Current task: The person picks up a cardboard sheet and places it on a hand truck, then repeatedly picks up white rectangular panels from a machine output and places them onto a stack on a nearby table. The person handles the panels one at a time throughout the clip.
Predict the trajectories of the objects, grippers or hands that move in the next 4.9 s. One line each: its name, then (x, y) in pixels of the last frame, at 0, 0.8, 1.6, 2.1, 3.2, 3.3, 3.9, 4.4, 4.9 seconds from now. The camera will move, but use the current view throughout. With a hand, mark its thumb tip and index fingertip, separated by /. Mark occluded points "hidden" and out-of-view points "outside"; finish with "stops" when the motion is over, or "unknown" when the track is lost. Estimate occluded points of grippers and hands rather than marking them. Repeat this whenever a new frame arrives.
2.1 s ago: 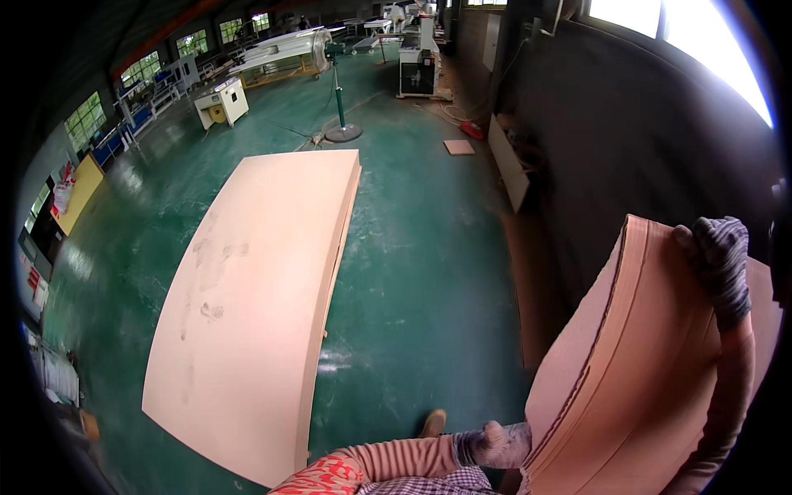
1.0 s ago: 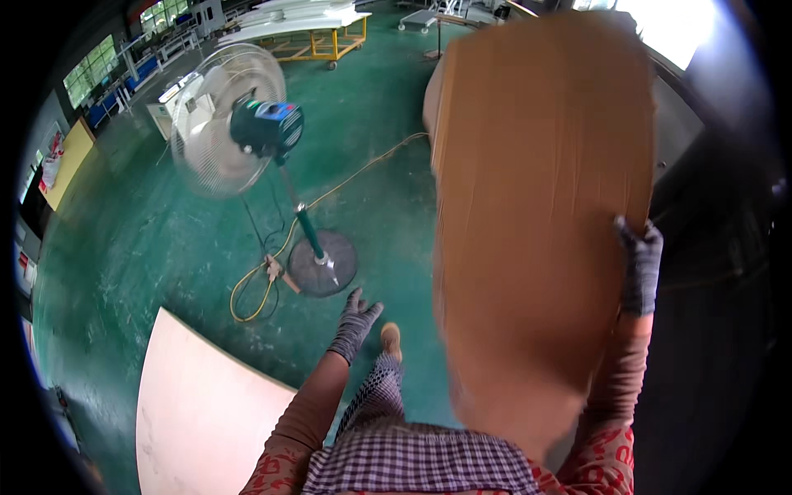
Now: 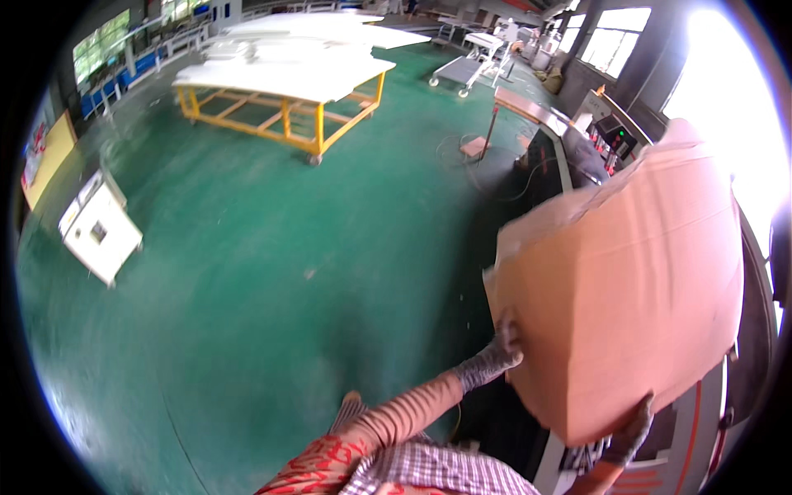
brown cardboard sheet: (619, 291) (477, 87) (460, 63) (443, 45) (436, 20) (435, 19) (424, 15) (433, 15) (439, 21)
left hand: (518, 347)/(509, 304) (445, 81)/(442, 86) (444, 59)/(442, 60) (433, 42)/(432, 42) (427, 24)/(422, 26) (429, 21)/(424, 24) (420, 17)/(418, 18) (424, 16)/(421, 18) (430, 23)/(428, 24)
right hand: (652, 390)/(642, 379) (527, 116)/(526, 126) (475, 70)/(473, 78) (451, 52)/(452, 52) (440, 27)/(440, 26) (438, 25)/(439, 24) (435, 21)/(437, 23) (438, 21)/(437, 23) (446, 25)/(446, 26)

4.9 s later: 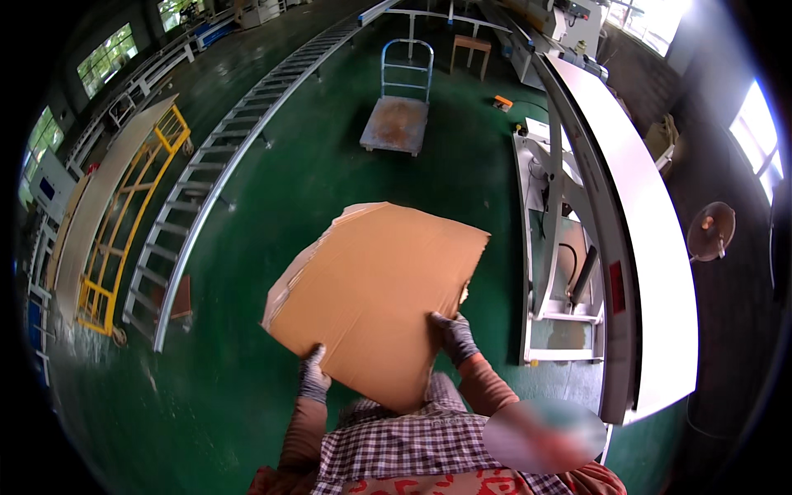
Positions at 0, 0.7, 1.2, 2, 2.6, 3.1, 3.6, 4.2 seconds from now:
brown cardboard sheet: (377, 297) (400, 129) (401, 144) (400, 127) (406, 131) (401, 133) (395, 131) (395, 131)
left hand: (325, 348)/(318, 339) (371, 188)/(366, 194) (401, 196)/(398, 204) (432, 144)/(420, 141) (373, 201)/(360, 220) (374, 186)/(365, 195) (454, 167)/(456, 169) (460, 60)/(460, 63)
right hand: (435, 313)/(437, 306) (434, 151)/(435, 152) (429, 159)/(430, 160) (401, 119)/(394, 112) (440, 118)/(441, 122) (426, 133)/(423, 125) (483, 148)/(483, 151) (553, 53)/(554, 51)

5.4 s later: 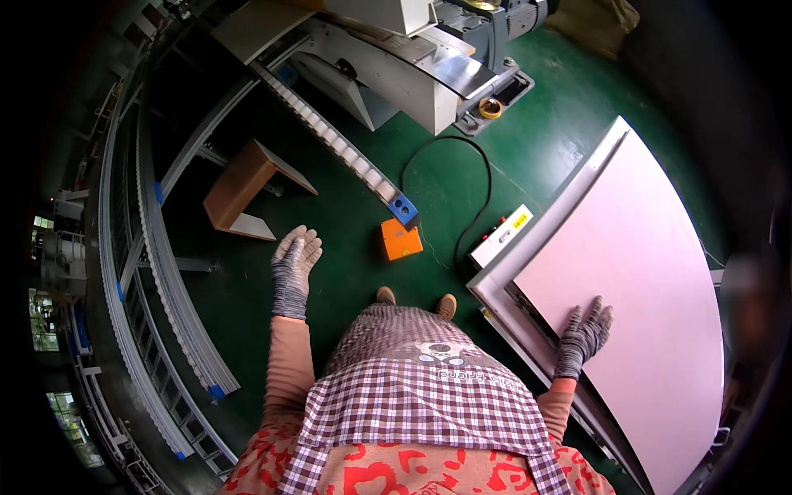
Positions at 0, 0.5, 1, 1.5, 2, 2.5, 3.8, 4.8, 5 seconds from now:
white rectangular panel: (262, 27) (262, 27) (262, 27) (262, 27) (362, 96) (427, 94) (544, 195) (665, 340) (663, 340)
left hand: (299, 238)/(303, 227) (288, 186)/(290, 176) (241, 166)/(241, 157) (269, 116)/(259, 107) (288, 90)/(271, 85) (286, 78)/(277, 79) (400, 139)/(394, 141) (488, 261)/(497, 259) (492, 261)/(506, 251)
right hand: (577, 310)/(602, 299) (594, 309)/(611, 306) (590, 317)/(605, 314) (578, 309)/(598, 311) (567, 276)/(576, 274) (472, 202)/(466, 213) (601, 335)/(606, 351) (594, 327)/(612, 353) (598, 315)/(619, 338)

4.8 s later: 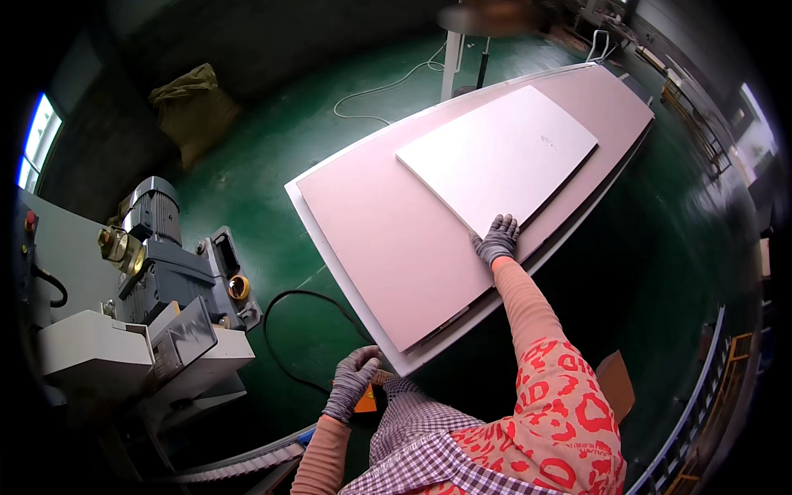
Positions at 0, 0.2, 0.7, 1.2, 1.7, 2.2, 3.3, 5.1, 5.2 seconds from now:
white rectangular panel: (501, 155) (500, 157) (521, 133) (564, 107) (564, 113) (577, 111) (561, 86) hidden hidden
white rectangular panel: hidden hidden hidden hidden hidden hidden (179, 407) (562, 108) (563, 105)
left hand: (379, 360)/(379, 348) (380, 351)/(373, 335) (409, 322)/(382, 303) (401, 335)/(372, 316) (431, 231)/(409, 215) (512, 109)/(490, 91) (211, 485)/(183, 492) (505, 163)/(486, 172) (515, 152)/(497, 162)
right hand: (471, 235)/(502, 215) (460, 230)/(489, 205) (441, 173)/(440, 154) (532, 140)/(532, 124) (550, 152)/(550, 138) (560, 148)/(566, 136) (305, 358)/(305, 374) (590, 133)/(596, 128) (591, 132)/(598, 127)

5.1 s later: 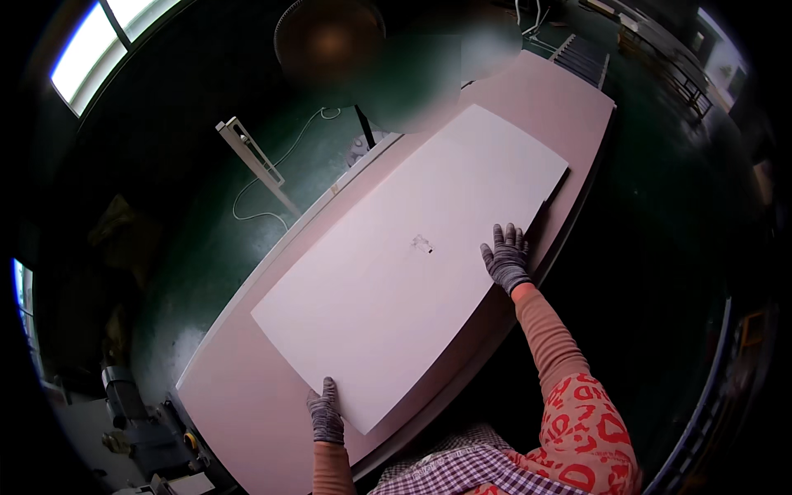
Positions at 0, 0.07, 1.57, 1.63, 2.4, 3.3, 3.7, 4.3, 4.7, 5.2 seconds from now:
white rectangular panel: (408, 260) (413, 250) (463, 187) (463, 187) (463, 187) (463, 187) (463, 187) (463, 187) (463, 187) hidden
white rectangular panel: outside outside outside outside outside outside outside (284, 458) (362, 365) (433, 264)
left hand: (322, 384)/(316, 382) (334, 365)/(328, 365) (391, 438)/(393, 430) (368, 471)/(376, 465) outside outside outside (223, 487)/(235, 490) (267, 435)/(280, 434) (354, 347)/(352, 352)
right hand: (484, 246)/(499, 225) (487, 242)/(503, 222) (398, 346)/(397, 320) (365, 389)/(362, 368) outside outside (276, 487)/(289, 481) (426, 366)/(441, 357) (487, 265)/(504, 254) (491, 269)/(504, 247)

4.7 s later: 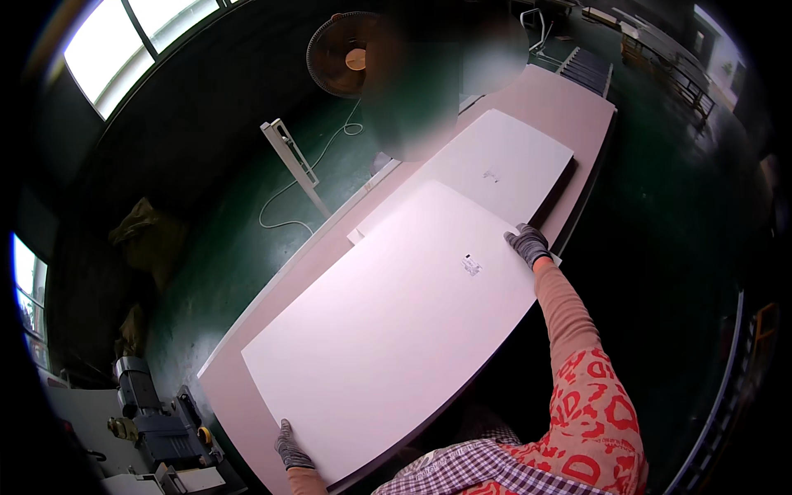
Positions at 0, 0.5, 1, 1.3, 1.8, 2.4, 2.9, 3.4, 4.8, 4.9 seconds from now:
white rectangular panel: (390, 322) (454, 227) (461, 210) stops
white rectangular panel: hidden hidden hidden hidden hidden hidden hidden outside (298, 414) (326, 386)
left hand: (284, 420)/(298, 421) (379, 323)/(377, 331) (426, 296)/(426, 301) (381, 416)/(389, 413) outside outside outside outside (244, 456)/(255, 461) (261, 441)/(271, 446)
right hand: (505, 236)/(520, 227) (509, 241)/(520, 220) (521, 221)/(528, 203) (429, 320)/(428, 308) (244, 486)/(252, 487) outside (222, 493)/outside outside (431, 335)/(457, 319) (453, 302)/(475, 288)

